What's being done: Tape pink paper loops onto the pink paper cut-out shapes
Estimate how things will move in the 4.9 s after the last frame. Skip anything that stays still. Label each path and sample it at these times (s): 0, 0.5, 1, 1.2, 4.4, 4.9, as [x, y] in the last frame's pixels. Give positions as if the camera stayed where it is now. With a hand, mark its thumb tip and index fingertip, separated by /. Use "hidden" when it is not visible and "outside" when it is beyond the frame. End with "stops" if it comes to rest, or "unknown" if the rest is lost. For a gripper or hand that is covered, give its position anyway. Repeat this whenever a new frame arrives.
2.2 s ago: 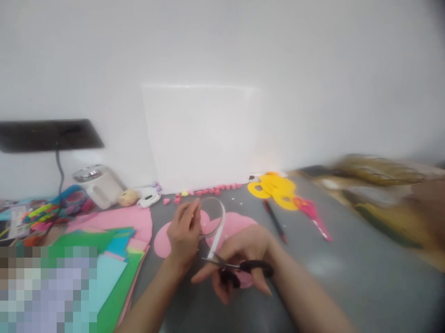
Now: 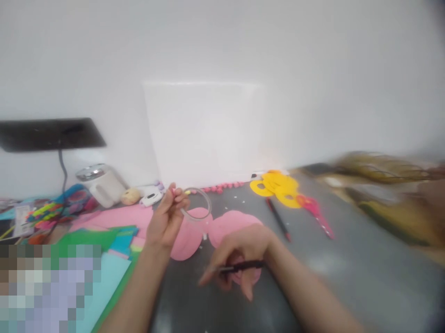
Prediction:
black-handled scissors: [238, 268] [236, 236] [227, 242] [225, 244] stops
thin roll of white tape: [197, 204] [188, 201] [187, 203] stops
small folded pink paper loop: [173, 189] [165, 186] [169, 186] [173, 187] [180, 188] [178, 188]
left hand: [171, 191]/[171, 185] [164, 189]/[164, 183] [167, 188]/[169, 183] [170, 188]/[173, 183] [182, 189]/[184, 185] [179, 188]/[181, 184]
right hand: [260, 308]/[200, 290] [248, 243]/[214, 245] unknown

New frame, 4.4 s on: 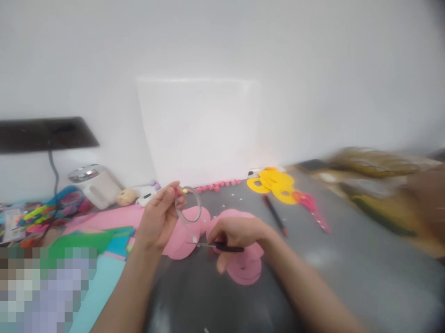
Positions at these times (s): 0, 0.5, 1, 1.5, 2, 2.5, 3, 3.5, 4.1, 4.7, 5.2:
black-handled scissors: [220, 246] [222, 245] [220, 244] [219, 242] [220, 242] [221, 241] [229, 209] [237, 192] [219, 211] [220, 211] [223, 204]
thin roll of white tape: [188, 205] [185, 205] [185, 205] [187, 206] [187, 203] [176, 199] [197, 233] [215, 223] [215, 229] stops
small folded pink paper loop: [175, 188] [174, 188] [174, 187] [176, 189] [171, 187] [159, 184] [208, 218] [221, 231] [198, 200] stops
left hand: [177, 189]/[180, 185] [174, 187]/[176, 184] [175, 188]/[177, 184] [177, 188]/[180, 185] [172, 187]/[173, 184] [162, 186]/[163, 182] [205, 221]/[212, 221] [224, 236]/[230, 240] [200, 201]/[200, 198] [199, 202]/[201, 205] [200, 203]/[202, 206]
right hand: [219, 275]/[216, 260] [219, 276]/[217, 257] [217, 274]/[217, 255] [217, 271]/[218, 256] [217, 269]/[219, 257] [222, 269]/[217, 256] [227, 235]/[208, 208] [221, 200]/[216, 188] [209, 219]/[206, 202] [212, 217]/[207, 202] [219, 210]/[214, 198]

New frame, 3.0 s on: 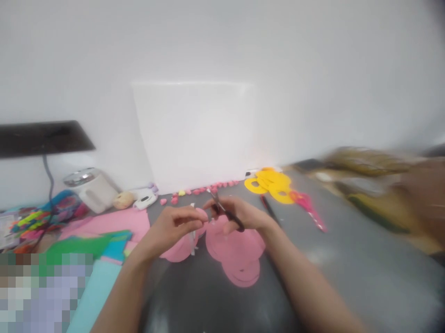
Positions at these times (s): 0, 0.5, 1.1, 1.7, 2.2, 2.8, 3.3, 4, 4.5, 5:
black-handled scissors: [224, 211] [232, 194] [215, 212] [217, 213] [220, 206] [229, 207] [225, 210] stops
thin roll of white tape: [195, 235] [212, 225] [212, 230] stops
small folded pink paper loop: [205, 220] [219, 233] [195, 202] [195, 204] [195, 205] [198, 204] [203, 207] [204, 207] [206, 210] [193, 200]
left hand: [203, 223]/[209, 223] [222, 237]/[228, 241] [197, 203]/[198, 200] [197, 204]/[198, 207] [197, 205]/[200, 208] [199, 205]/[201, 206] [204, 209]/[206, 209] [204, 210]/[208, 210] [207, 212]/[210, 214] [194, 200]/[197, 196]
right hand: [224, 237]/[205, 210] [218, 202]/[213, 190] [207, 221]/[204, 204] [210, 219]/[205, 204] [217, 212]/[212, 200] [235, 211]/[226, 203] [221, 201]/[222, 203] [207, 208]/[207, 207] [208, 212]/[208, 212] [214, 202]/[215, 199]

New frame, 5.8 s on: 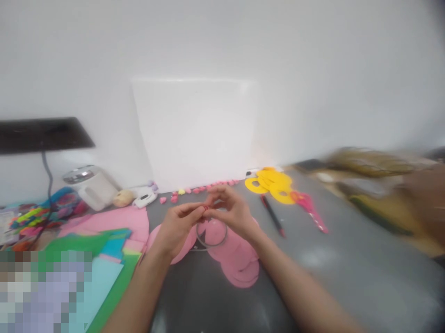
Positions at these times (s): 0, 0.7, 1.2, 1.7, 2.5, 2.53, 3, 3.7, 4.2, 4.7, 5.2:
small folded pink paper loop: [204, 208] [200, 206] [200, 206] [203, 204] [203, 207] [203, 207] [198, 201] [200, 203] [200, 204] [201, 205] [203, 207]
left hand: [207, 208]/[210, 205] [200, 202]/[201, 202] [200, 202]/[200, 202] [202, 203]/[203, 201] [202, 206]/[202, 203] [201, 206]/[201, 203] [198, 203]/[196, 197] [199, 203]/[197, 198] [200, 204]/[199, 201] [202, 206]/[201, 202] [204, 208]/[203, 203]
right hand: [205, 213]/[209, 194] [205, 214]/[207, 191] [204, 212]/[203, 196] [209, 207]/[212, 189] [208, 209]/[212, 187] [208, 209]/[212, 187] [210, 202]/[204, 206] [207, 205]/[204, 210] [206, 205]/[205, 212] [206, 209]/[206, 215] [205, 210]/[203, 216]

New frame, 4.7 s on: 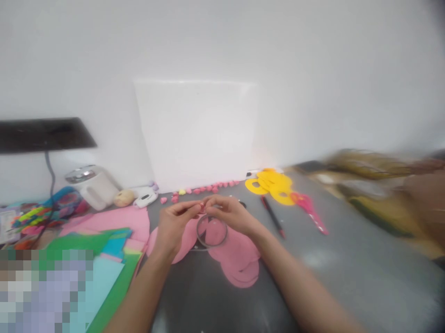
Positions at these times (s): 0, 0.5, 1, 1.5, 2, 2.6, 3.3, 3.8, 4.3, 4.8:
left hand: [203, 206]/[202, 202] [205, 207]/[203, 203] [205, 208]/[204, 205] [203, 205]/[202, 201] [203, 205]/[201, 201] [206, 208]/[207, 205] [208, 209]/[210, 207] [206, 208]/[207, 205] stops

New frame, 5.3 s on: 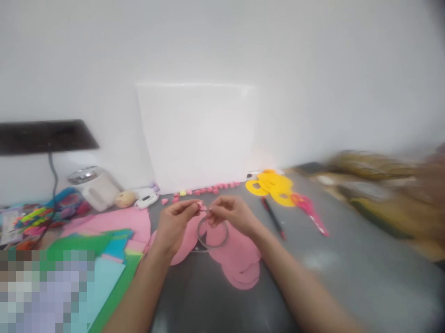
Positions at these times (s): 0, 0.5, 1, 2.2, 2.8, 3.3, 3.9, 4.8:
right hand: [209, 211]/[209, 216] [206, 214]/[206, 208] [208, 210]/[204, 211] [209, 208]/[207, 211] [209, 208]/[208, 211] [209, 207]/[208, 205] [207, 207]/[205, 204] [210, 209]/[203, 206]

